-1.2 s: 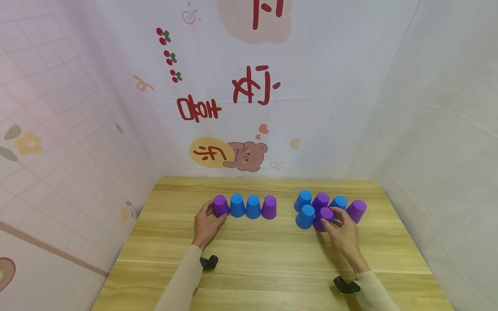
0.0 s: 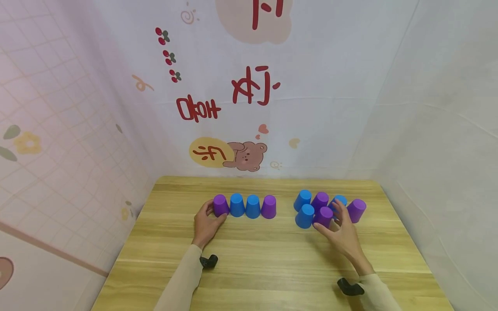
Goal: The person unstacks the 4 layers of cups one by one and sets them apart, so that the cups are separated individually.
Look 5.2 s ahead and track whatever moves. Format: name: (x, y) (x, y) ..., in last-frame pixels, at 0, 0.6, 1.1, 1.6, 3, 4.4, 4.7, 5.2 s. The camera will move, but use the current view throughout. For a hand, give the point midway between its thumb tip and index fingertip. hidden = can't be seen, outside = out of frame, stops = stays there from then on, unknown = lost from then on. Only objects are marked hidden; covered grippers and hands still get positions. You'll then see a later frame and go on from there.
right hand: (328, 214) (330, 211) (330, 198) (320, 192) (270, 195) (269, 202) stops

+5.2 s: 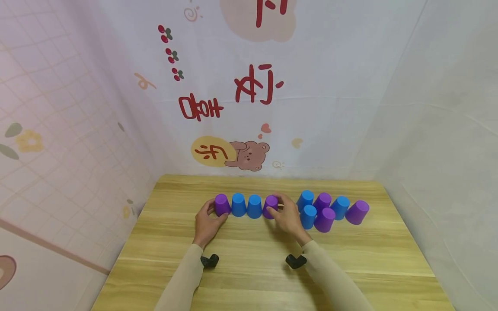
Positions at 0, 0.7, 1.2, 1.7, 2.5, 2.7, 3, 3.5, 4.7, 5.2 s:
purple plastic cup: (271, 206) (275, 194) (276, 190) (281, 190) (311, 190) (321, 191) (335, 194) (353, 202) (346, 223) (345, 223)
right hand: (271, 202) (276, 191) (277, 186) (282, 187) (314, 186) (324, 187) (339, 191) (356, 198) (349, 220) (349, 221)

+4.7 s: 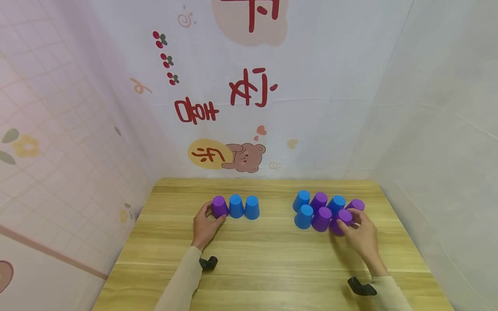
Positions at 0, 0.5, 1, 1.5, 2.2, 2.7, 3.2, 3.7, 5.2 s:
right hand: (345, 219) (344, 220) (346, 212) (344, 205) (308, 195) (279, 193) (258, 199) (250, 200) (254, 199)

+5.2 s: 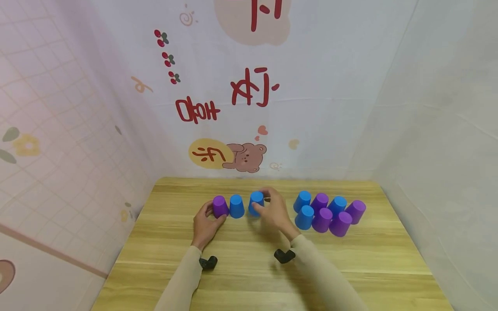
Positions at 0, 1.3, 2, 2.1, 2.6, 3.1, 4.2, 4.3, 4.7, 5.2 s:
blue plastic cup: (256, 203) (293, 187) (323, 190) (327, 191) (349, 198) (365, 206) (363, 227) (362, 228) stops
right hand: (255, 199) (296, 182) (330, 186) (334, 187) (356, 193) (374, 202) (372, 223) (370, 224) (367, 225) (366, 226)

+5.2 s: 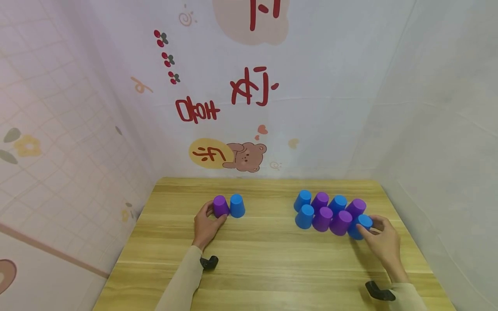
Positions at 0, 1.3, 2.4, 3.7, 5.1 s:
right hand: (366, 224) (371, 212) (323, 192) (265, 189) (235, 198)

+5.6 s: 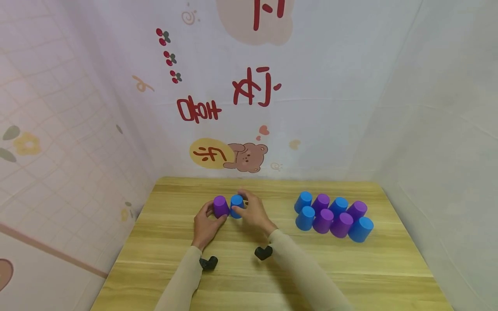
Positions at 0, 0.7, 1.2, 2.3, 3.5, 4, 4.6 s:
blue plastic cup: (237, 206) (240, 204) (250, 206) (292, 224) (347, 236) (368, 245) (367, 248)
right hand: (234, 200) (238, 201) (248, 203) (294, 222) (352, 233) (374, 241) (373, 246)

